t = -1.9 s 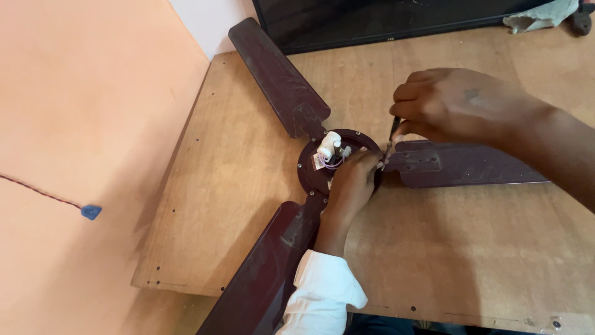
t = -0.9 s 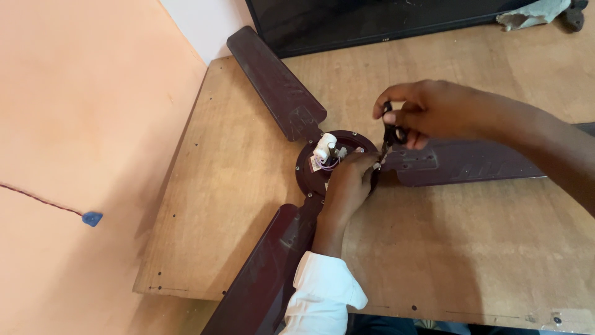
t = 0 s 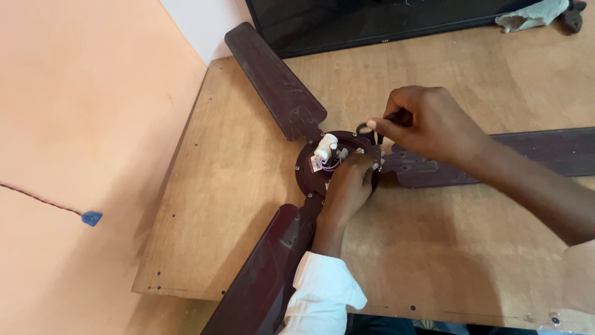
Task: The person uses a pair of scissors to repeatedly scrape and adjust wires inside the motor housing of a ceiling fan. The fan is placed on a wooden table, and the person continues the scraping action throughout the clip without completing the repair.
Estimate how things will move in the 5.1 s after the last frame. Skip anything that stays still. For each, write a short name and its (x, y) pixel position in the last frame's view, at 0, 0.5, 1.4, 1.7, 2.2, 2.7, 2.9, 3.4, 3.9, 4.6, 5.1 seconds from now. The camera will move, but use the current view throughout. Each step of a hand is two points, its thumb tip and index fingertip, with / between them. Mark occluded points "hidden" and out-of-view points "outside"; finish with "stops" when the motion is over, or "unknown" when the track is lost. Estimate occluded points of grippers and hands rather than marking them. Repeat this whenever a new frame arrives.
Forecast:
black-handled scissors: (377, 141) (381, 136) (381, 141) (388, 144) (386, 145) (379, 139) (380, 141) (377, 138) (380, 144) (385, 143) (384, 142)
right hand: (371, 125)/(393, 123) (390, 145)/(377, 118) (424, 138)/(375, 122) (406, 150)/(387, 136) (374, 140)/(377, 124) (385, 117)/(386, 111) (388, 122)/(387, 104) (398, 138)/(374, 130) (368, 134)/(373, 123) (388, 149)/(392, 137) (384, 148)/(377, 119)

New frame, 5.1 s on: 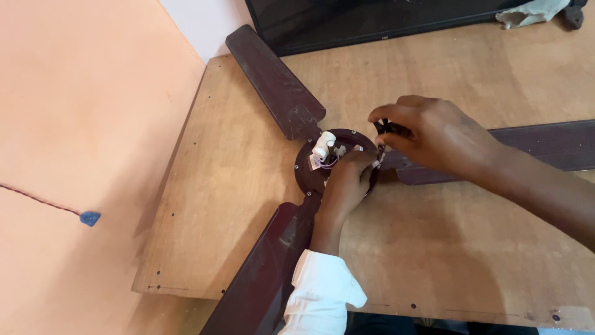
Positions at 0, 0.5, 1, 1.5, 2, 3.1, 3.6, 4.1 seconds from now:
right hand: (383, 144)/(377, 115) (376, 147)/(383, 134) (383, 118)/(378, 128) (387, 128)/(388, 109) (394, 141)/(377, 127) (388, 123)/(396, 111) (394, 142)/(381, 118) (378, 137)/(381, 129)

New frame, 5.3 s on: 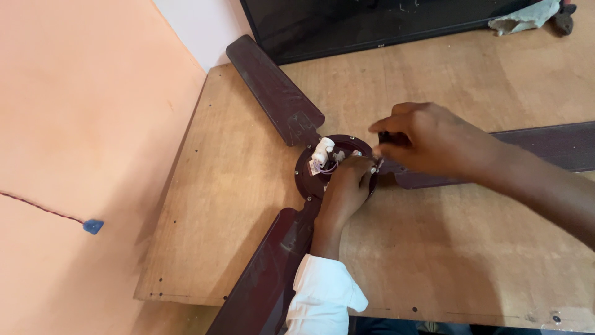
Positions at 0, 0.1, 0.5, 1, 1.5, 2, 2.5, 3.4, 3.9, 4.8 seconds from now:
right hand: (384, 150)/(375, 128) (379, 160)/(368, 127) (370, 142)/(379, 134) (369, 144)/(371, 141) (387, 132)/(381, 121) (385, 141)/(389, 128) (371, 140)/(377, 157) (379, 141)/(386, 124) (377, 143)/(379, 121) (379, 140)/(378, 120)

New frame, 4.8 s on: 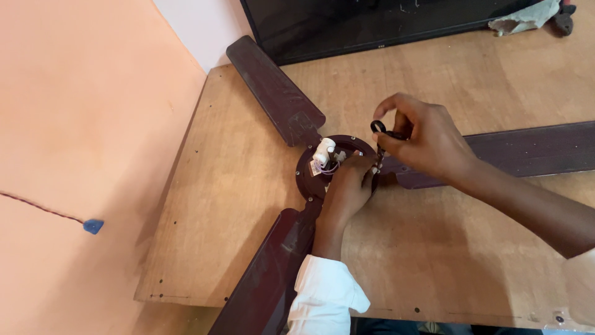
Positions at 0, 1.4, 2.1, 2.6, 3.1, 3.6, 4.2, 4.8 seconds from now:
black-handled scissors: (382, 142) (376, 153) (377, 148) (392, 147) (386, 147) (384, 145) stops
right hand: (382, 140)/(381, 120) (373, 172)/(364, 158) (352, 160)/(380, 150) (390, 128)/(383, 122) (367, 153)/(369, 132) (386, 145)/(373, 131) (378, 141)/(377, 128) (377, 141)/(376, 127)

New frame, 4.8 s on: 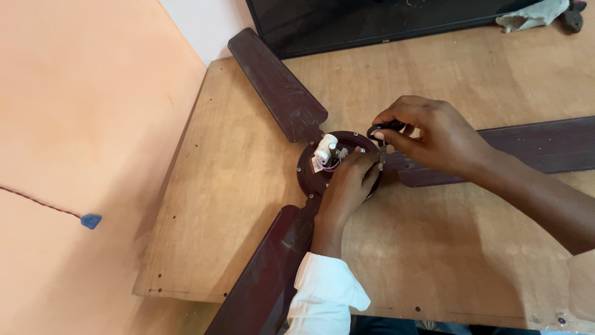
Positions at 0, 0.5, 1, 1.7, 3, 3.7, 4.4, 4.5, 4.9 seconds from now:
black-handled scissors: (384, 138) (382, 138) (389, 141) (382, 148) (382, 144) (388, 144) (387, 145) (385, 147) (377, 153)
right hand: (380, 136)/(379, 123) (373, 132)/(376, 118) (383, 127)/(390, 115) (414, 143)/(367, 125) (405, 143)/(377, 123) (413, 152)/(386, 129) (390, 172)/(380, 128) (386, 166)/(380, 131) (386, 170)/(372, 147)

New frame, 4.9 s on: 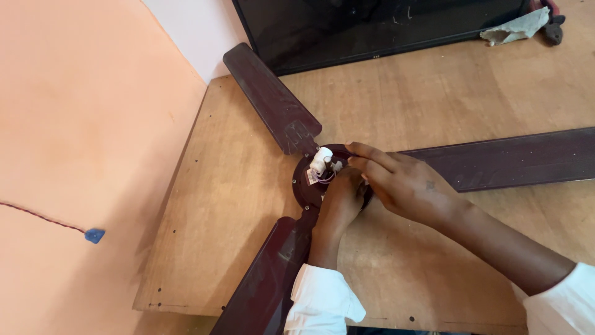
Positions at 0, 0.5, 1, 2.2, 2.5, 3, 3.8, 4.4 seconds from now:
black-handled scissors: (361, 166) (417, 148) (443, 155) (458, 164) (458, 169) (454, 170) (444, 173) (435, 172)
maroon three-blade ceiling fan: (333, 181) (331, 181) (334, 178) (334, 185) (339, 188) (342, 193) (341, 193) (337, 189)
left hand: (363, 184)/(366, 176) (357, 182)/(372, 167) (360, 183)/(374, 165) (353, 189)/(365, 167) (351, 196)/(362, 173) (353, 198)/(358, 182) (368, 199)/(373, 183) (379, 174)/(384, 162)
right hand: (370, 181)/(356, 160) (421, 149)/(436, 130) (454, 152)/(479, 133) (470, 157)/(497, 131) (469, 156)/(495, 130) (463, 158)/(489, 133) (453, 165)/(487, 132) (442, 165)/(469, 134)

